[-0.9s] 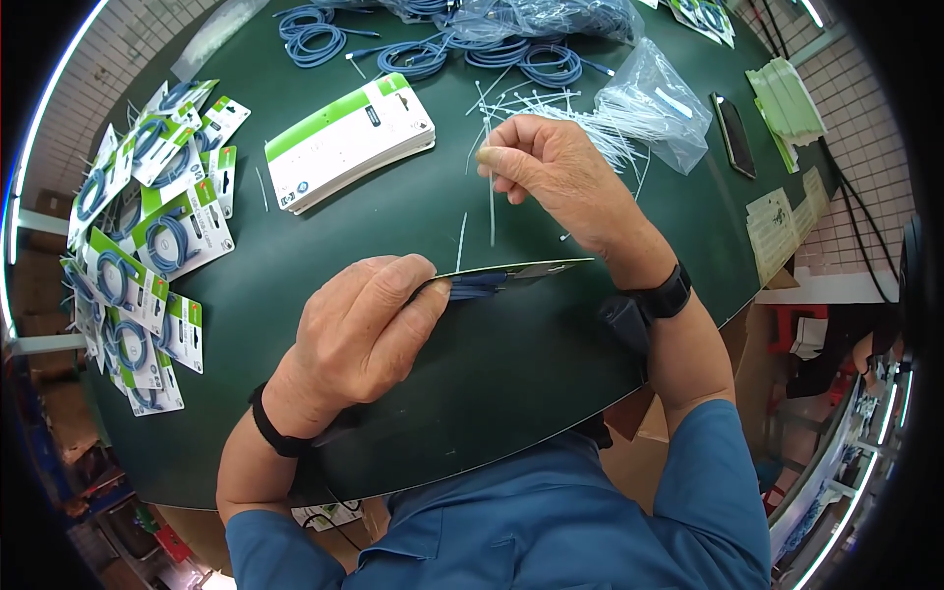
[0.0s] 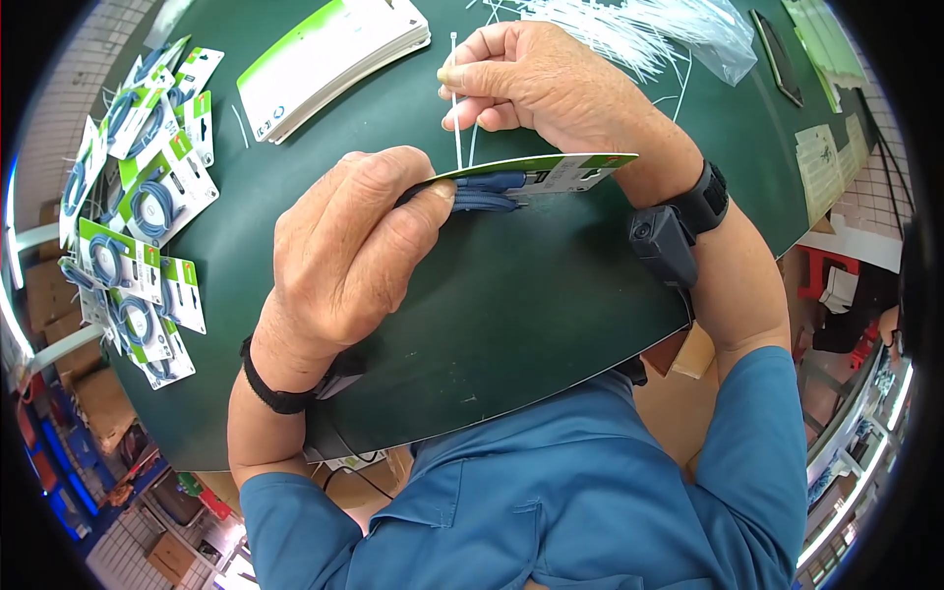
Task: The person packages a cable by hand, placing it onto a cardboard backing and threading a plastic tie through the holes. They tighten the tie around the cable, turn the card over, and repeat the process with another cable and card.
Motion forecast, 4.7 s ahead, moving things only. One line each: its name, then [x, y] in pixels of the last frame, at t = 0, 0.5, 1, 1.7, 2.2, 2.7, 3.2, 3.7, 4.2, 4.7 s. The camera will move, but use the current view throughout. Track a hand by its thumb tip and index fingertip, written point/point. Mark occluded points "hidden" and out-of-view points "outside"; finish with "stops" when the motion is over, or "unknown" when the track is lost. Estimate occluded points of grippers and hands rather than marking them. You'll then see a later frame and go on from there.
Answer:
green and white backing card: [513, 168] [515, 168] [508, 160] [450, 210] [397, 229] [388, 240] [420, 232] [428, 240] stops
coiled blue cable: [475, 195] [478, 195] [476, 189] [413, 236] [390, 227] [381, 235] [417, 224] [426, 233] stops
white plastic zip tie: [456, 100] [466, 186] [461, 219] [416, 162] [367, 141] [355, 152] [373, 148] [363, 178] [365, 186] [374, 174]
left hand: [428, 207]/[430, 188] [428, 202]/[429, 187] [425, 186]/[423, 181] [375, 215]/[373, 200] [363, 203]/[356, 183] [360, 209]/[360, 191] [382, 206]/[382, 192] [393, 212]/[397, 200] [402, 216]/[411, 199] [403, 216]/[407, 201]
right hand: [444, 75]/[448, 89] [431, 129]/[430, 134] [447, 139]/[445, 136] [449, 82]/[440, 80] [407, 192]/[360, 148] [380, 189]/[353, 152] [363, 145]/[367, 136] [355, 151]/[369, 152] [346, 156]/[358, 161] [374, 144]/[376, 139]

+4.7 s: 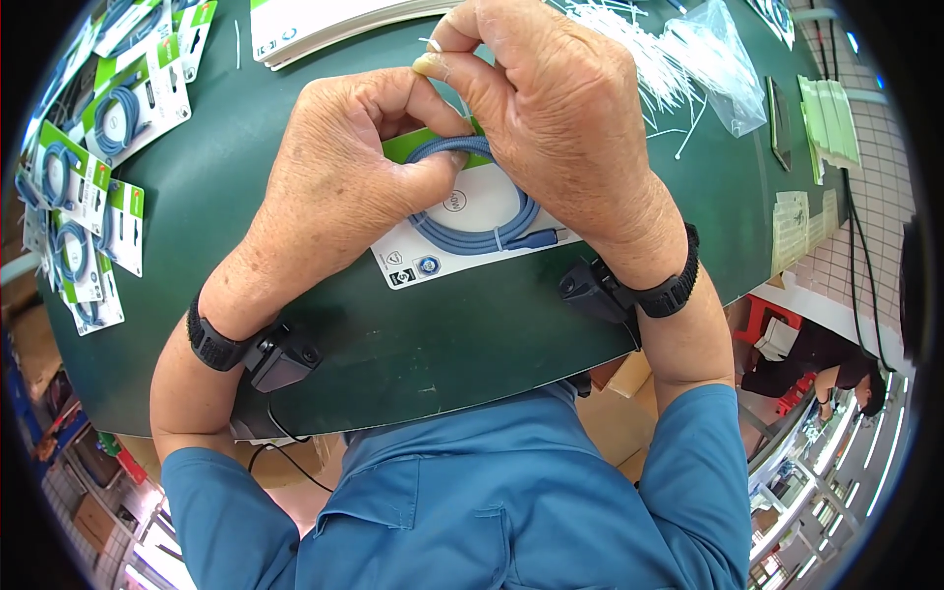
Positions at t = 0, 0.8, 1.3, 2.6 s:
green and white backing card: [472, 202] [449, 199] [428, 174] [417, 166]
coiled blue cable: [470, 195] [436, 190] [424, 168] [404, 163]
white plastic zip tie: [456, 88] [500, 120] [462, 83] [412, 78]
left hand: [444, 159]/[454, 143] [403, 144]/[449, 107] [394, 125]/[434, 88] [356, 131]/[412, 88]
right hand: [468, 55]/[482, 48] [495, 142]/[434, 104] [468, 153]/[429, 109] [436, 125]/[403, 83]

